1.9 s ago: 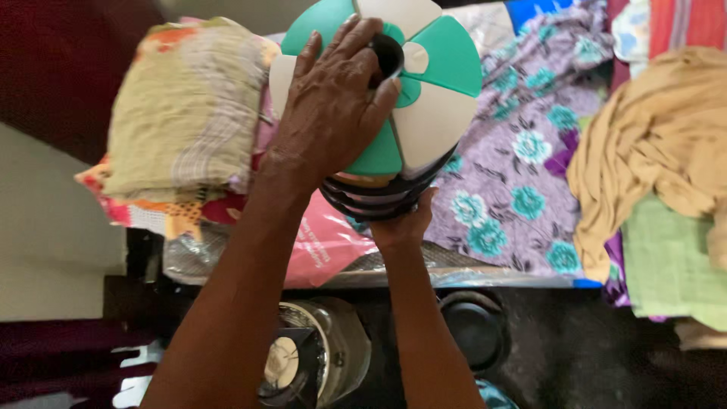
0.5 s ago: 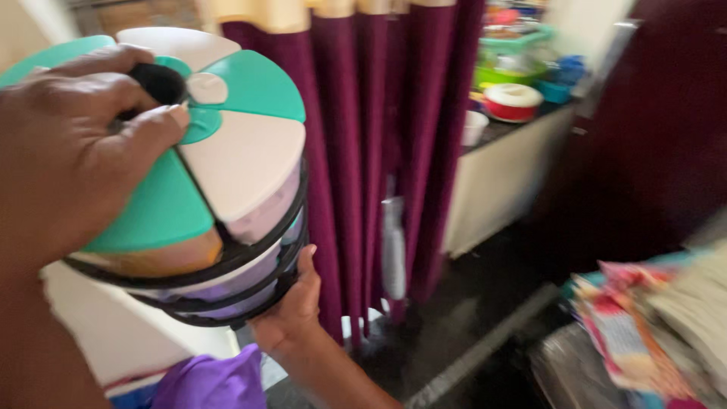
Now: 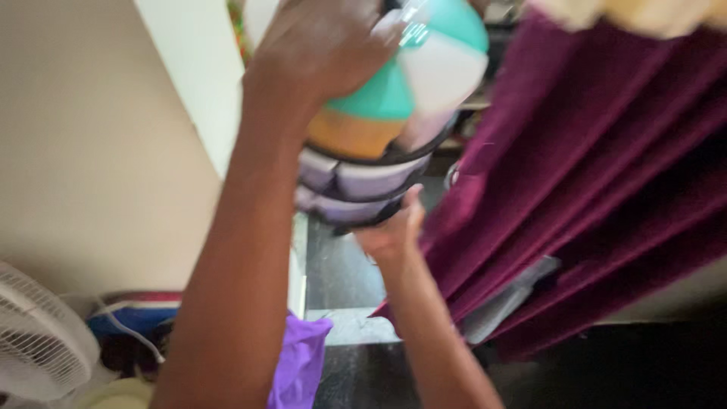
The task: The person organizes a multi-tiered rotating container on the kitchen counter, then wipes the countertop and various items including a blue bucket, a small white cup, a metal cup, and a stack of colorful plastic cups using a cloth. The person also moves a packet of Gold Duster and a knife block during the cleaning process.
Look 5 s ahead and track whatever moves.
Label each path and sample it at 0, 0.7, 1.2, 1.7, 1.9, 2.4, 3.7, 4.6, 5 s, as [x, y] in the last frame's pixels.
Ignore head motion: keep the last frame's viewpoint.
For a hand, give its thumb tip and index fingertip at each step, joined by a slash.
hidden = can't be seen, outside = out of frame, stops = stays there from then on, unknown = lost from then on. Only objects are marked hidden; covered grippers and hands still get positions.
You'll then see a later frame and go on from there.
three-tier spice rack with teal and white lids: [381, 114] [393, 21] outside outside outside outside outside outside outside
left hand: [401, 37]/[369, 34] outside outside outside outside outside outside outside outside
right hand: [419, 185]/[374, 161] [444, 111]/[414, 90] [478, 102]/[455, 80] [514, 95]/[499, 73] [524, 89]/[513, 64] [563, 76]/[559, 51] [676, 50]/[672, 42] [705, 39]/[695, 31] [689, 52]/[680, 41]

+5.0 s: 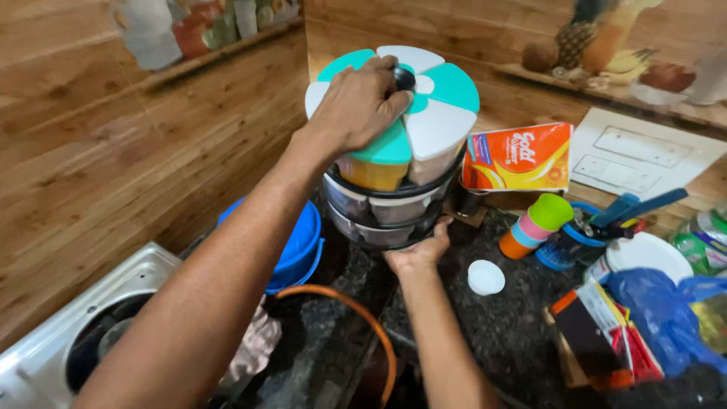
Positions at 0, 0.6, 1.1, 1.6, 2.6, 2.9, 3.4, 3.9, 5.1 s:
three-tier spice rack with teal and white lids: [391, 148] [324, 151] [295, 135] [289, 134] [300, 136] [313, 136] stops
dark and orange box holding a blue plastic bag: [634, 329] [634, 329] [634, 329] [634, 329] [634, 329] [634, 329] [634, 329] [634, 329] [659, 350]
left hand: [402, 111]/[388, 110] [324, 136]/[320, 133] [297, 115]/[294, 108] [295, 117]/[289, 109] [302, 134]/[291, 109] [308, 142]/[296, 114] [336, 169]/[333, 145] [425, 205]/[424, 197] [609, 318]/[583, 302]
right hand: [449, 219]/[414, 191] [373, 223]/[344, 210] [346, 204]/[316, 192] [345, 207]/[319, 199] [324, 221]/[326, 217] [325, 230]/[330, 221] [349, 222]/[345, 214] [421, 214]/[420, 194] [600, 370]/[643, 316]

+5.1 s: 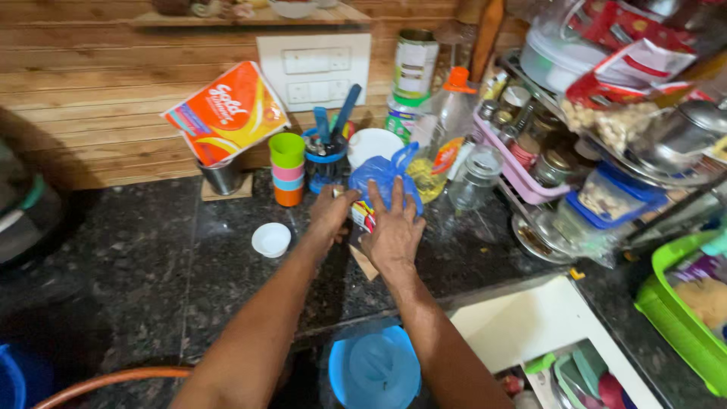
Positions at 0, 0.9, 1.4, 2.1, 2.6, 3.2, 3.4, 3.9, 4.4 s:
dark and orange box holding a blue plastic bag: [378, 199] [424, 204] [473, 208] [514, 250] [513, 250] [484, 239] [484, 239] hidden hidden
small wooden board: [363, 261] [363, 261] [363, 261] [363, 261] [416, 251] [357, 233] [306, 243] [149, 287] [83, 301]
left hand: [359, 194]/[344, 192] [399, 203]/[399, 205] [438, 207]/[438, 209] [454, 238]/[445, 231] [429, 298]/[398, 231] [344, 270]/[333, 228] [269, 234]/[272, 241] [52, 238]/[24, 234] outside
right hand: [368, 237]/[372, 180] [401, 244]/[419, 186] [448, 247]/[473, 191] [499, 265]/[512, 220] [483, 269]/[498, 223] [349, 245]/[353, 239] [302, 252]/[309, 234] [148, 279]/[147, 272] [100, 283]/[101, 275]

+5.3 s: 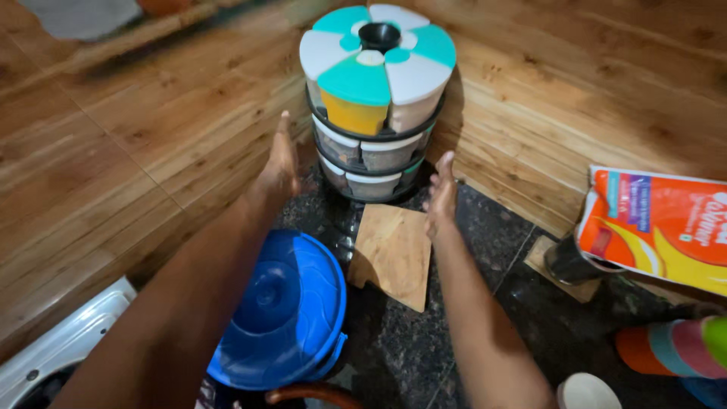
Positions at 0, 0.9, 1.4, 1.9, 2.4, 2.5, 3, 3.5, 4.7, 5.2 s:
three-tier spice rack with teal and white lids: [373, 108] [387, 110] [383, 105] [397, 121] [448, 181] [460, 187] [442, 183] [416, 156] [393, 136] [366, 107]
left hand: [284, 118]/[307, 139] [319, 100]/[353, 104] [312, 94]/[347, 99] [317, 106]/[354, 119] [374, 141]/[400, 161] [383, 143]/[406, 168] [372, 144]/[392, 162] [352, 142]/[373, 151] [341, 111]/[361, 125] [303, 104]/[338, 110]
right hand: [451, 155]/[441, 163] [450, 139]/[441, 126] [446, 137]/[440, 125] [456, 171]/[446, 156] [486, 267]/[474, 254] [488, 277]/[487, 267] [466, 275]/[450, 262] [460, 238]/[460, 226] [443, 206]/[435, 199] [433, 151]/[421, 161]

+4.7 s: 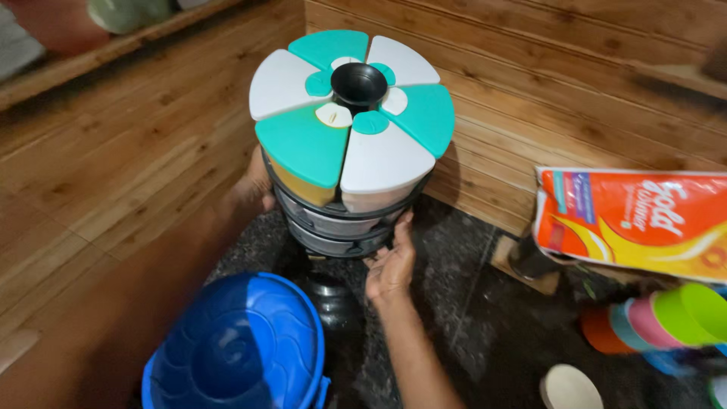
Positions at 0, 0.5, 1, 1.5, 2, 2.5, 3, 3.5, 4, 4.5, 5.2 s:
three-tier spice rack with teal and white lids: [348, 153] [296, 117] [289, 103] [286, 100] [323, 123] [319, 131] [313, 117] [309, 145] stops
small dark blue lidded bucket: [236, 350] [236, 350] [236, 350] [236, 350] [236, 350] [236, 350] [236, 350] [236, 350] [236, 350] [250, 310] [243, 255]
left hand: [286, 129]/[310, 141] [242, 125]/[283, 127] [242, 121]/[286, 129] [229, 126]/[281, 135] [241, 126]/[297, 141] [237, 144]/[282, 166] [240, 147]/[280, 165] [213, 152]/[255, 171] [254, 240]/[251, 230] [235, 276]/[180, 243] [199, 223]/[195, 211]
right hand: [409, 219]/[399, 210] [391, 161]/[379, 171] [391, 137]/[362, 147] [391, 133]/[373, 141] [408, 155]/[400, 162] [364, 204]/[379, 192] [364, 203]/[370, 195] [367, 212]/[379, 206] [276, 321]/[306, 264] [278, 270]/[292, 242] [262, 250]/[279, 232]

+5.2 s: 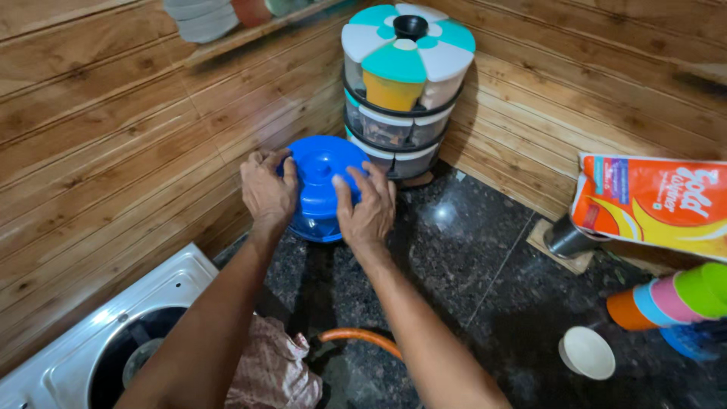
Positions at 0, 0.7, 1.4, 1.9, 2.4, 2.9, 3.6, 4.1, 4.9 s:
pale pink patterned cloth: [273, 369] [262, 340] [356, 210] [350, 184] [334, 199] [355, 235] [276, 268] [437, 257] [439, 257]
left hand: [292, 161]/[289, 152] [271, 160]/[280, 161] [337, 238]/[303, 168] [340, 214]/[304, 152] [334, 210]/[296, 144] [340, 200]/[310, 166] [337, 204]/[311, 163] [419, 251]/[421, 234] [407, 232]/[398, 207]
right hand: [338, 181]/[351, 171] [270, 298]/[272, 279] [325, 193]/[324, 175] [333, 159]/[338, 151] [336, 187]/[320, 167] [379, 224]/[389, 217] [325, 228]/[331, 218] [394, 302]/[406, 285] [457, 282]/[453, 276]

